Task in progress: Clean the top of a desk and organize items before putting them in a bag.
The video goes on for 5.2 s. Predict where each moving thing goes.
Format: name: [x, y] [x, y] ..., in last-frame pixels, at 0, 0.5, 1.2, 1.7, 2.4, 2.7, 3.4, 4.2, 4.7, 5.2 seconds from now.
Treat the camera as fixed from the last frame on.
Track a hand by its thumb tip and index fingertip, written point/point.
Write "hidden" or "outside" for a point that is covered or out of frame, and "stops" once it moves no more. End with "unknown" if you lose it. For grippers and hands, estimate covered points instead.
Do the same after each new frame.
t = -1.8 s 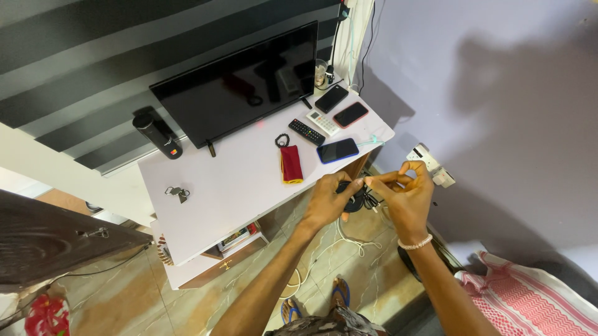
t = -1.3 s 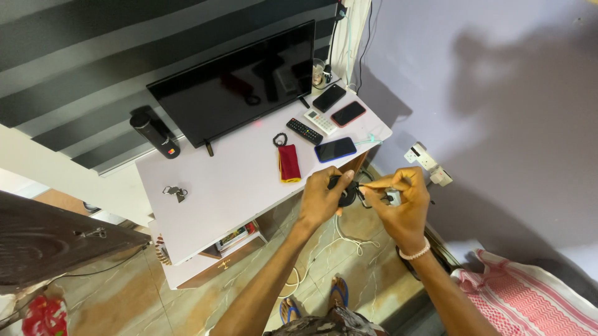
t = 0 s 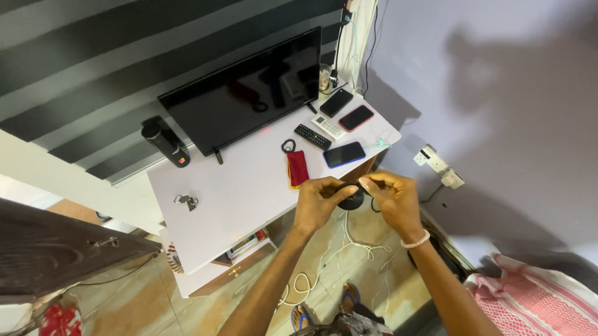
small round black gadget: [350, 197] [352, 135] [377, 33] [363, 32] [358, 39] [359, 40] [353, 38] stops
black phone: [335, 102] [335, 102] [335, 102] [335, 102] [335, 102] [335, 102] [355, 91] [360, 78] [355, 72] [355, 72]
phone in red case: [356, 118] [356, 118] [356, 118] [356, 118] [356, 118] [356, 118] [356, 118] [356, 118] [374, 105] [377, 87]
left hand: [353, 190]/[352, 187] [352, 149]/[348, 147] [343, 102]/[343, 103] [328, 97]/[330, 96] [329, 94]/[330, 97] [328, 96]/[328, 99] [325, 110]/[328, 110] [330, 118]/[333, 117] [339, 124]/[341, 123] [337, 125]/[339, 125]
right hand: [364, 181]/[361, 178] [363, 147]/[359, 141] [373, 56]/[374, 53] [348, 55]/[348, 52] [346, 65]/[348, 55] [351, 67]/[348, 57] [367, 103]/[355, 87] [370, 97]/[356, 82] [374, 115]/[360, 104] [379, 105]/[362, 92]

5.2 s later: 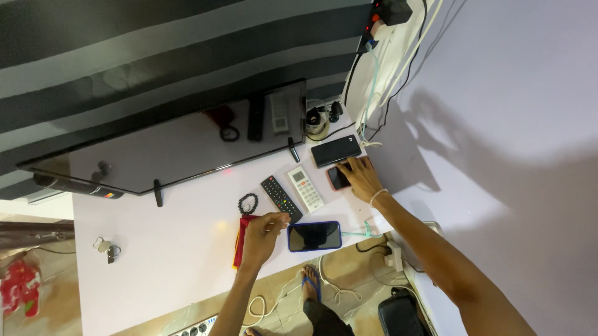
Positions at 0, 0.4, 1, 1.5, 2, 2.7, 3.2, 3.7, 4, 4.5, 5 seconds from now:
phone in red case: [349, 174] [324, 187] [324, 187] [324, 187] [324, 187] [324, 187] [324, 187] [324, 187] [324, 187] [324, 187] [317, 187]
phone in blue case: [314, 236] [314, 236] [293, 249] [295, 257] [356, 236] [393, 221] [369, 216] [330, 211] [326, 204] [324, 205] [326, 211]
red cloth with yellow trim: [242, 241] [242, 241] [242, 241] [242, 241] [218, 267] [324, 217] [320, 246] [293, 258] [296, 252] [295, 251] [302, 245]
left hand: [281, 220]/[286, 216] [284, 231]/[285, 227] [283, 257]/[276, 232] [287, 269]/[280, 237] [247, 245]/[221, 244] [327, 202]/[331, 184] [326, 228]/[324, 219] [315, 223]/[305, 212] [321, 223]/[307, 210] [321, 222]/[310, 212] [325, 215]/[311, 203]
right hand: [356, 182]/[338, 163] [333, 222]/[332, 202] [310, 267]/[306, 234] [307, 262]/[307, 236] [355, 254]/[372, 226] [386, 238]/[403, 219] [373, 233]/[380, 204] [347, 222]/[338, 193] [341, 218]/[332, 186] [340, 218]/[336, 187] [335, 198]/[344, 170]

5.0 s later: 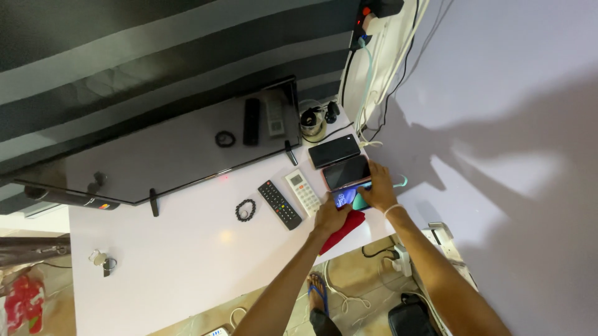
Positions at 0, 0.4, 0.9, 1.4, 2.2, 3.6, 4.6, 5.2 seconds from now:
black phone: [334, 151] [334, 151] [333, 153] [327, 140] stops
red cloth with yellow trim: [344, 228] [345, 224] [332, 205] [301, 217] [288, 240] [222, 275] [192, 283] outside
black bead bracelet: [245, 210] [245, 210] [245, 210] [245, 210] [245, 210] [236, 211] [191, 246] hidden
left hand: [350, 205]/[333, 194] [351, 199]/[327, 187] [338, 180]/[320, 165] [295, 192]/[294, 201] [309, 211]/[279, 193] [217, 245]/[221, 246] [181, 248]/[195, 248] [46, 322]/[62, 319]
right hand: [359, 188]/[369, 158] [361, 188]/[368, 162] [352, 163]/[358, 147] [323, 191]/[329, 183] [307, 201]/[312, 186] [241, 219]/[241, 214] [214, 227]/[212, 236] [109, 251]/[117, 249]

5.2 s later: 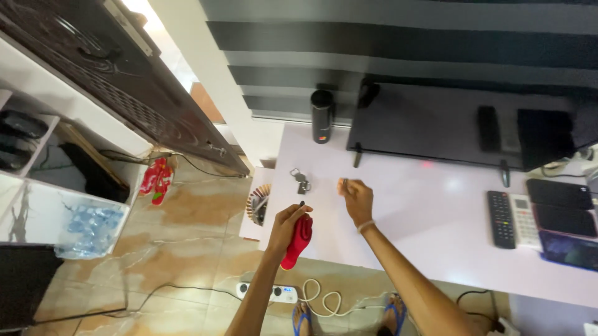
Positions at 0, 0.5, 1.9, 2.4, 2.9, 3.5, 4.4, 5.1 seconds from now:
red cloth with yellow trim: [298, 241] [249, 238] [304, 189] [294, 185] [270, 210] [274, 210] [276, 209] [262, 232]
black bead bracelet: hidden hidden [320, 165] [327, 155] [324, 148] [324, 134] [322, 140] [322, 140]
tall black bottle: [321, 117] [327, 116] [304, 119] stops
small silver ring: [345, 180] hidden [351, 177] hidden hidden hidden [332, 135] [320, 141]
left hand: [304, 209]/[310, 213] [254, 206]/[260, 208] [321, 164]/[317, 163] [319, 171]/[321, 163] [293, 190]/[293, 182] [295, 191]/[293, 180] [293, 187]/[294, 182] [273, 203]/[276, 197]
right hand: [340, 184]/[341, 186] [309, 136]/[332, 127] [345, 176]/[346, 175] [341, 172]/[343, 168] [322, 153]/[321, 150] [320, 133]/[320, 132] [325, 134]/[325, 132] [311, 191]/[318, 189]

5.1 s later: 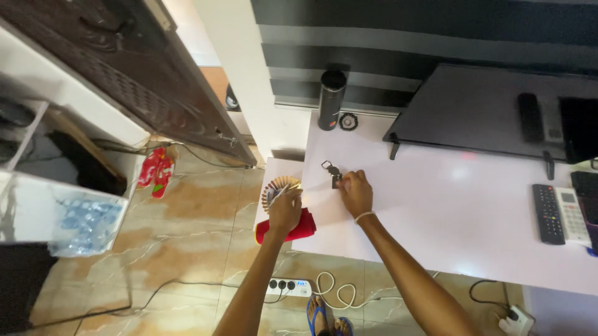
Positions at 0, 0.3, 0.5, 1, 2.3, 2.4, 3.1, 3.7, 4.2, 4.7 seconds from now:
red cloth with yellow trim: [288, 227] [276, 254] [251, 268] [192, 273] [223, 229] [229, 237] [471, 279] [379, 216] [468, 262] [324, 254]
metal keychain with keys: [334, 175] [333, 203] [295, 229] [246, 238] hidden hidden hidden hidden hidden hidden
left hand: [299, 196]/[301, 190] [273, 225]/[276, 219] [246, 236]/[253, 232] [185, 236]/[197, 251] [215, 214]/[224, 215] [224, 218]/[231, 220] [331, 238]/[337, 242] [300, 225]/[306, 227] [267, 218]/[276, 222] [210, 241]/[220, 247]
right hand: [337, 183]/[345, 181] [330, 192]/[331, 188] [299, 211]/[298, 214] [254, 229]/[255, 231] [205, 234]/[228, 212] [211, 240]/[234, 217] [458, 281]/[477, 268] [352, 215]/[367, 197] [457, 272]/[467, 259] [304, 259]/[315, 240]

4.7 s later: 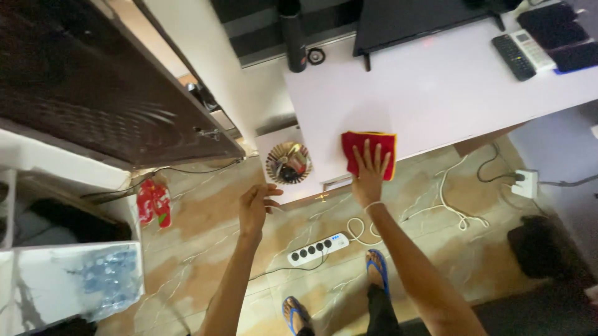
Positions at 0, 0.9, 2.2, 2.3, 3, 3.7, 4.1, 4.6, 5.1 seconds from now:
red cloth with yellow trim: [369, 154] [281, 221] [283, 206] [280, 211] [373, 285] outside [594, 321] [573, 276] [563, 268]
left hand: [262, 185]/[274, 188] [211, 207]/[218, 205] [242, 196]/[246, 199] [245, 198]/[250, 200] [350, 243]/[351, 244] [526, 272]/[523, 276] [589, 246]/[582, 250] outside outside
right hand: [352, 171]/[355, 145] [279, 195]/[277, 193] [297, 185]/[297, 191] [293, 188]/[294, 192] [392, 267]/[394, 262] outside outside outside outside/[590, 280]

